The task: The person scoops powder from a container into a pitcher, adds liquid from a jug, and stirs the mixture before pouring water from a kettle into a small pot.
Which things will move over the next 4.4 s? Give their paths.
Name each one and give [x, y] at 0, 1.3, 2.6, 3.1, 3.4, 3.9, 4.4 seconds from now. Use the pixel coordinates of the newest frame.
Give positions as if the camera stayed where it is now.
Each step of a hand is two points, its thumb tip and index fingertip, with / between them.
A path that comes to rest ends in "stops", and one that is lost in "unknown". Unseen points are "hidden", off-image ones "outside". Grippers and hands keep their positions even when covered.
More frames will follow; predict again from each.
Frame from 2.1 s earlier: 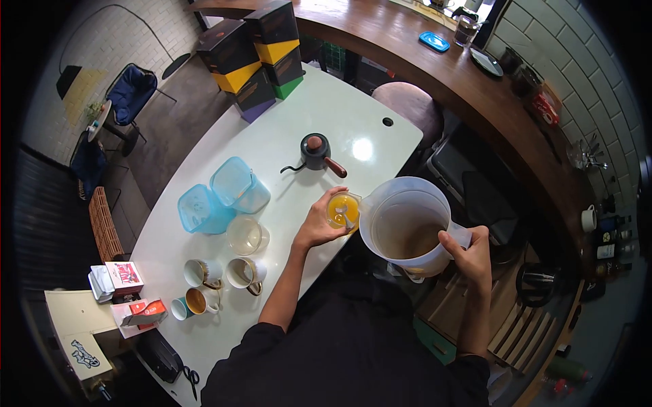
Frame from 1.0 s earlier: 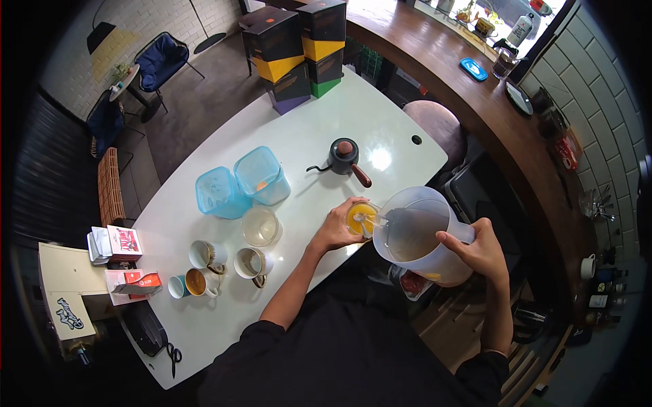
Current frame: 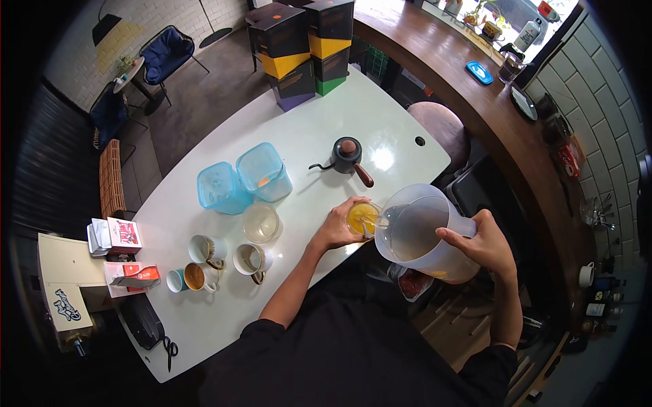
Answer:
large translucent plastic jug: [425, 233] [426, 230] [449, 189] [434, 135] [426, 128] [423, 133] [423, 133]
small glass pitcher of orange drink: [363, 219] [363, 218] [333, 212] [323, 210] stops
small black gooseneck pot with wooden handle: [345, 159] [345, 159] [345, 159] [345, 159] [345, 159] [345, 159] [358, 165]
round black pot lid with wooden knob: [347, 148] [347, 148] [347, 148] [347, 148] [347, 148] [347, 148] [361, 154]
left hand: [371, 234]/[368, 199] [372, 232]/[367, 198] [349, 224]/[334, 191] [340, 222]/[320, 188] [342, 222]/[319, 186] [334, 231]/[303, 195] [323, 246]/[304, 215]
right hand: [434, 233]/[464, 229] [437, 228]/[460, 227] [493, 191]/[493, 214] [467, 144]/[464, 167] [457, 137]/[451, 151] [383, 183]/[389, 185] [362, 185]/[371, 188]

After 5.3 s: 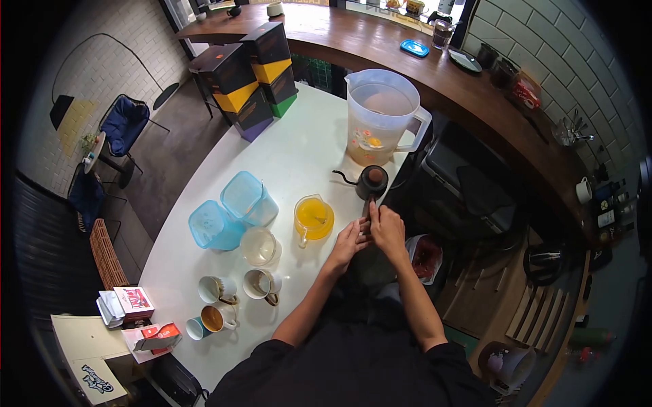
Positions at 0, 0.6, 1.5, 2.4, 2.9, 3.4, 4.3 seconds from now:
small black gooseneck pot with wooden handle: [371, 185] [374, 185] [395, 188] [533, 237] [525, 239] [530, 231] [466, 222]
round black pot lid with wooden knob: [374, 176] [396, 174] [406, 194] [376, 183] stops
steel and black electric kettle: [545, 261] [545, 261] [545, 261] [547, 259] [548, 260] [563, 261] [506, 253]
left hand: [356, 219]/[368, 216] [369, 196]/[377, 205] [373, 201]/[386, 220] [523, 241]/[519, 250] [514, 241]/[515, 249] [521, 237]/[518, 246] [451, 227]/[451, 242]
right hand: [370, 204]/[379, 209] [391, 177]/[403, 168] [395, 196]/[406, 185] [543, 273]/[544, 276] [545, 276]/[543, 279] [562, 283]/[561, 286] [530, 258]/[531, 260]

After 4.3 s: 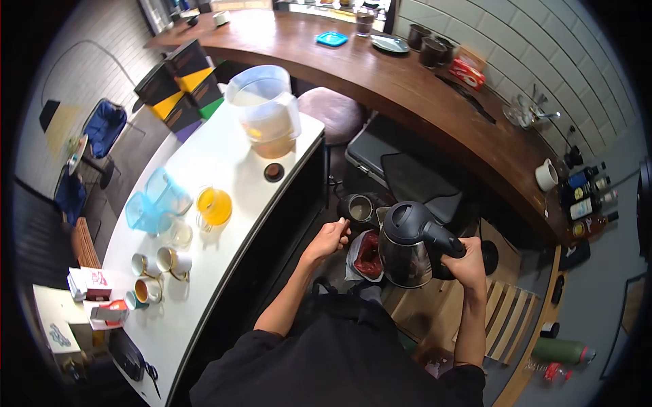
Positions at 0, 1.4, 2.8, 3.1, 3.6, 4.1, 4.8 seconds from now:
small black gooseneck pot with wooden handle: [359, 209] [351, 212] [360, 197] [361, 196] stops
steel and black electric kettle: [409, 244] [399, 240] [409, 228] [410, 226] [410, 220] [415, 218] [417, 222]
left hand: [345, 214]/[349, 232] [339, 217]/[344, 233] [347, 201]/[352, 217] [348, 199]/[352, 215] [349, 198]/[353, 214] stops
right hand: [443, 253]/[445, 255] [432, 233]/[434, 229] [439, 215]/[441, 214] [439, 212]/[441, 210] stops

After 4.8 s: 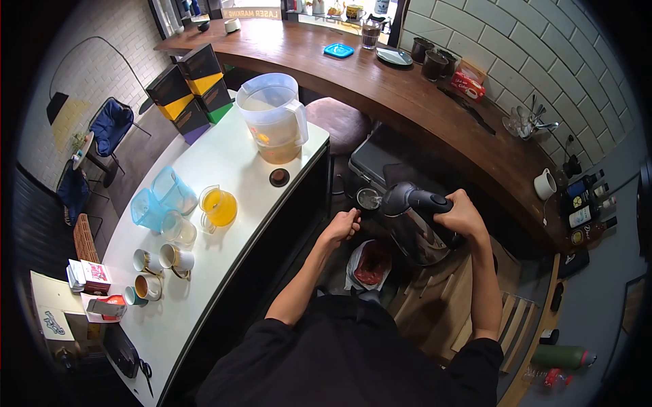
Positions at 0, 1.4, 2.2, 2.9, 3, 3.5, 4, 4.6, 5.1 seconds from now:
small black gooseneck pot with wooden handle: [367, 199] [384, 204] [405, 203] [426, 203] [427, 204] [436, 207] [439, 205] [423, 201] [364, 198]
steel and black electric kettle: [417, 223] [431, 228] [446, 231] [466, 234] [473, 238] [501, 264] stops
left hand: [356, 204]/[359, 219] [372, 207]/[374, 223] [394, 206]/[396, 222] [414, 206]/[414, 221] [417, 207]/[416, 221] [425, 209]/[424, 223] [428, 208]/[427, 222] [412, 205]/[412, 220] [349, 204]/[352, 223]
right hand: [439, 216]/[441, 214] [452, 225]/[453, 219] [467, 230]/[468, 224] [485, 252]/[487, 255] [488, 259]/[491, 263] [503, 279]/[500, 281] [499, 280]/[498, 281] [498, 279]/[498, 284] [474, 256]/[482, 260]

